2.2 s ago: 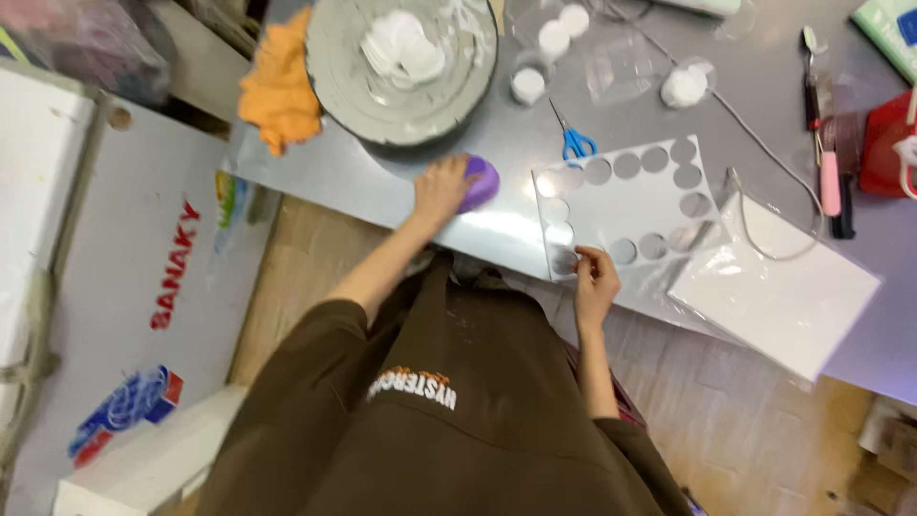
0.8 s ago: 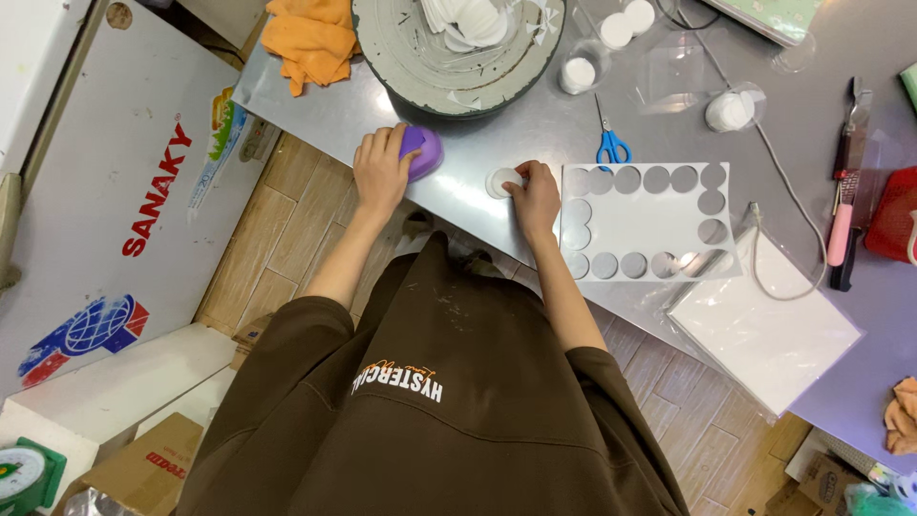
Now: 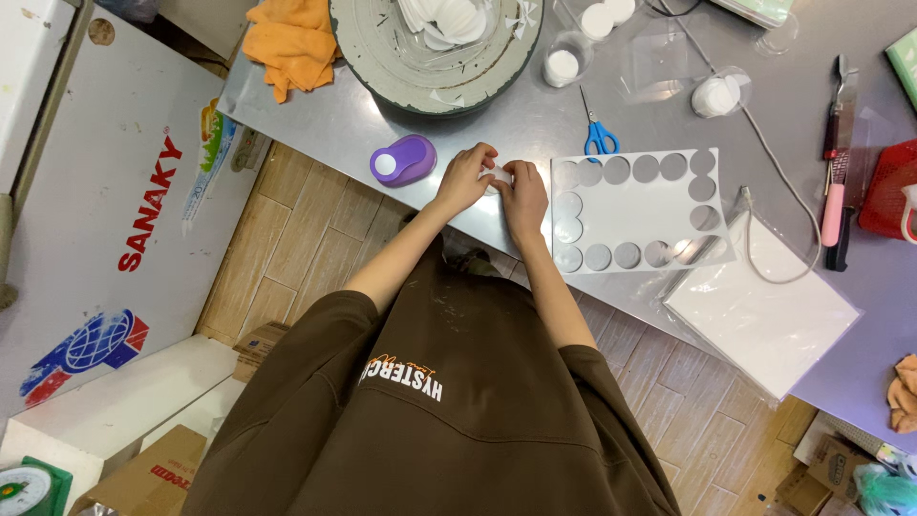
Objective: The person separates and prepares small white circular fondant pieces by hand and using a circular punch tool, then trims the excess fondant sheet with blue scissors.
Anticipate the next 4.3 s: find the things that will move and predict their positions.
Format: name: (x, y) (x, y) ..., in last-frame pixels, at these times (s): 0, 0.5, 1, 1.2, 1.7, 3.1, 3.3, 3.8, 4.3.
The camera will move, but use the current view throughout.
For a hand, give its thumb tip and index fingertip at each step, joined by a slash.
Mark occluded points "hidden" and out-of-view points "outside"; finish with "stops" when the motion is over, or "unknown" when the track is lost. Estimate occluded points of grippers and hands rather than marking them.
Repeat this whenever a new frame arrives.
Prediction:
white round disc: (497, 175) (509, 180) (534, 214) (535, 222) (525, 235) (504, 196) (508, 191) (547, 152) (541, 155)
left hand: (491, 178)/(493, 156) (508, 172)/(504, 157) (522, 207)/(535, 192) (523, 213)/(538, 200) (523, 225)/(535, 213) (488, 190)/(488, 184) (496, 181)/(491, 178) (484, 206)/(487, 203) (470, 227)/(476, 223)
right hand: (492, 180)/(507, 171) (517, 181)/(525, 182) (541, 220)/(547, 192) (544, 223)/(554, 204) (540, 230)/(549, 222) (517, 198)/(522, 186) (524, 188)/(526, 180) (557, 148)/(559, 142) (555, 150)/(556, 151)

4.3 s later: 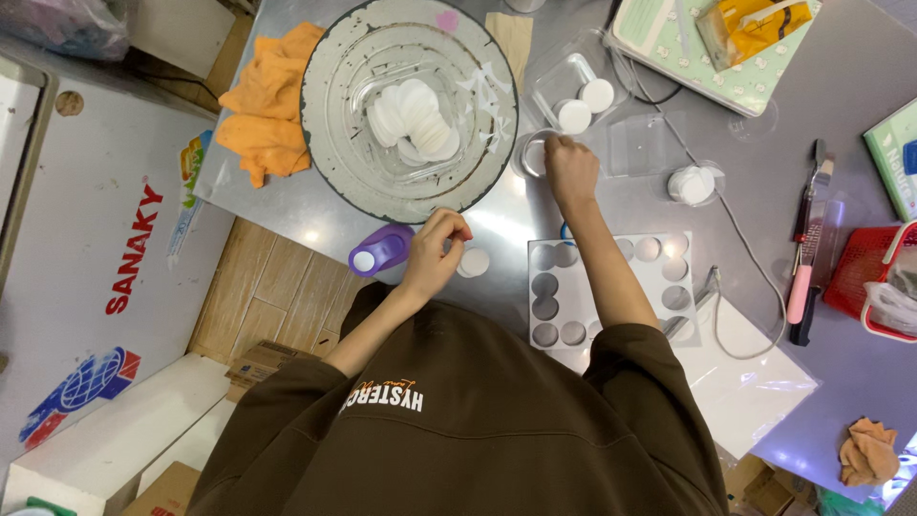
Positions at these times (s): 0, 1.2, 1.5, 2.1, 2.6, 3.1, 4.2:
stack of white discs: (473, 261) (475, 240) (496, 285) (478, 474) outside outside outside
left hand: (459, 240)/(464, 236) (477, 216)/(479, 195) (486, 215)/(496, 201) (486, 250)/(489, 216) (477, 278)/(487, 265) (488, 308)/(490, 294) (486, 274)/(467, 231)
right hand: (552, 150)/(554, 151) (485, 213)/(496, 203) (521, 223)/(525, 210) (526, 270)/(538, 250) (529, 284)/(542, 283) (529, 299)/(547, 293) (546, 294)/(546, 284)

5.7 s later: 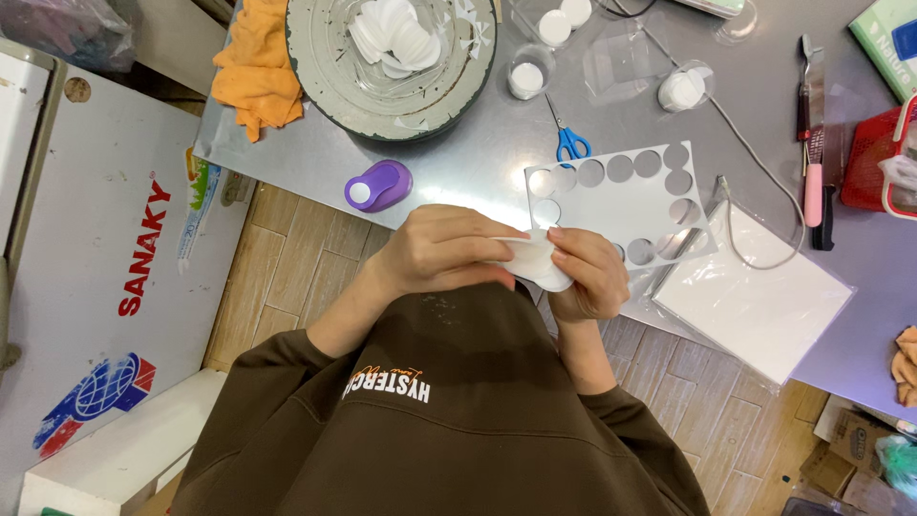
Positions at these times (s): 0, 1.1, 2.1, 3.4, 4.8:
stack of white discs: (534, 259) (521, 247) (517, 186) (516, 189) hidden
left hand: (511, 285)/(502, 256) (500, 253)/(494, 240) (510, 192)/(487, 148) (508, 191)/(508, 185) (474, 214)/(463, 189)
right hand: (542, 240)/(561, 252) (534, 239)/(543, 238) (517, 212)/(524, 194) (519, 201)/(524, 158) (480, 214)/(490, 196)

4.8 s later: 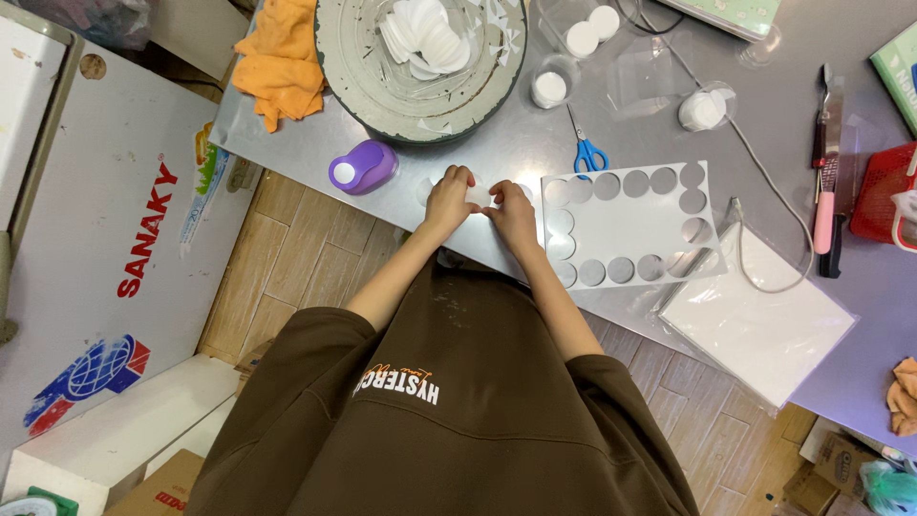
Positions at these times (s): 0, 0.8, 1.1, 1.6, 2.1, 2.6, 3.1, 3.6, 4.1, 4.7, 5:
white round disc: (480, 195) (487, 191) (503, 208) (504, 213) (511, 219) (518, 220) (528, 228) (522, 232) stops
left hand: (477, 210)/(468, 184) (486, 201)/(475, 179) (496, 201)/(506, 179) (489, 203)/(505, 184) (502, 208)/(522, 191) (501, 218)/(520, 195) (520, 233)/(535, 210) (517, 234)/(532, 210) (514, 229)/(531, 209) (522, 234)/(536, 209) (524, 238)/(533, 211)
right hand: (483, 210)/(495, 193) (500, 199)/(506, 178) (520, 212)/(521, 191) (518, 217)/(517, 194) (534, 216)/(534, 199) (543, 229)/(552, 207) (534, 234)/(532, 212) (542, 233)/(548, 207) (538, 239)/(548, 210) (539, 242)/(554, 220) (543, 241)/(549, 219)

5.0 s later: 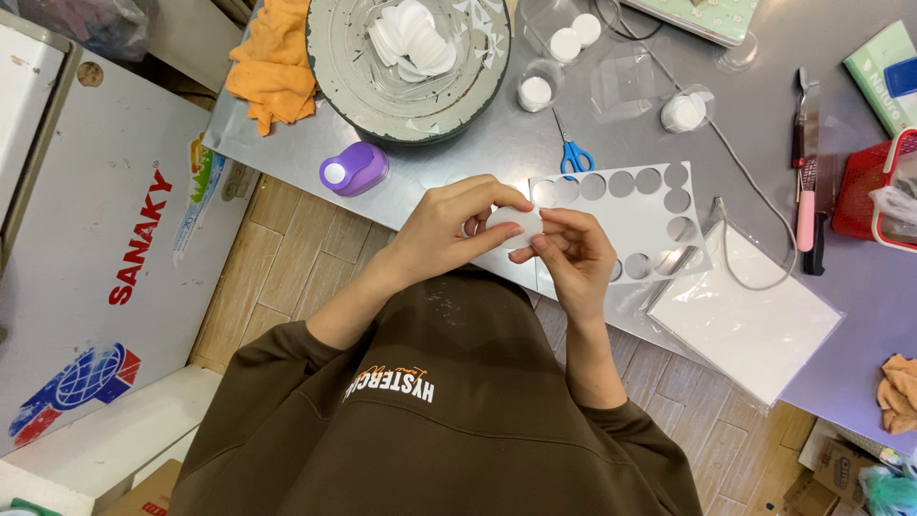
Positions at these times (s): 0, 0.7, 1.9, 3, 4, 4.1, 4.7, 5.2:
stack of white discs: hidden hidden (513, 204) (515, 204) (545, 232) (545, 233) (560, 226) (538, 222)
white round disc: (514, 226) (503, 238) hidden (421, 202) stops
white round disc: hidden hidden hidden hidden hidden hidden (407, 126) (377, 133)
left hand: (518, 231)/(526, 204) (506, 234)/(523, 219) (456, 199)/(449, 180) (511, 217)/(495, 185) (516, 220)/(515, 212) (513, 223)/(515, 220) (387, 126)/(386, 111) (439, 145)/(440, 135)
right hand: (537, 238)/(543, 216) (526, 235)/(535, 210) (517, 215)/(525, 200) (526, 211)/(524, 208) (552, 240)/(552, 236) (552, 241)/(552, 237) (566, 230)/(563, 226) (545, 229)/(543, 219)

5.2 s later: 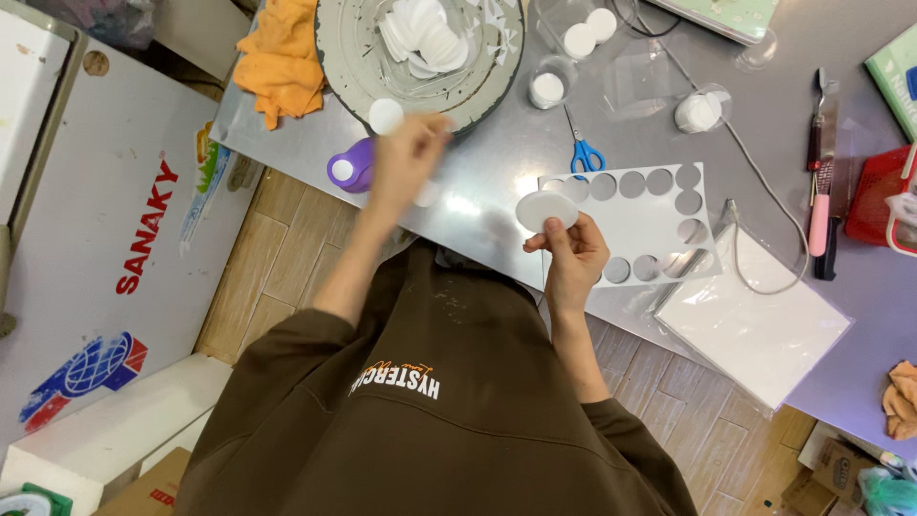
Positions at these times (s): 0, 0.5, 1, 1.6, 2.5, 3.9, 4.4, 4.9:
stack of white discs: (546, 212) (538, 200) (535, 197) (563, 121) (554, 90) stops
white round disc: (427, 193) (427, 193) (427, 193) (427, 193) (427, 193) (457, 213) (504, 220) (512, 242)
left hand: (447, 132)/(449, 121) (505, 200)/(512, 178) (516, 194)/(523, 170) (550, 115)/(565, 96) (476, 146)/(480, 136) (468, 198)/(460, 195) (503, 233)/(494, 226) (513, 271)/(506, 249)
right hand: (552, 219)/(551, 209) (564, 215)/(558, 213) (555, 214)/(547, 204) (573, 219)/(597, 188) (544, 219)/(548, 192) (498, 191)/(484, 203) (525, 222)/(515, 213) (540, 251)/(517, 212)

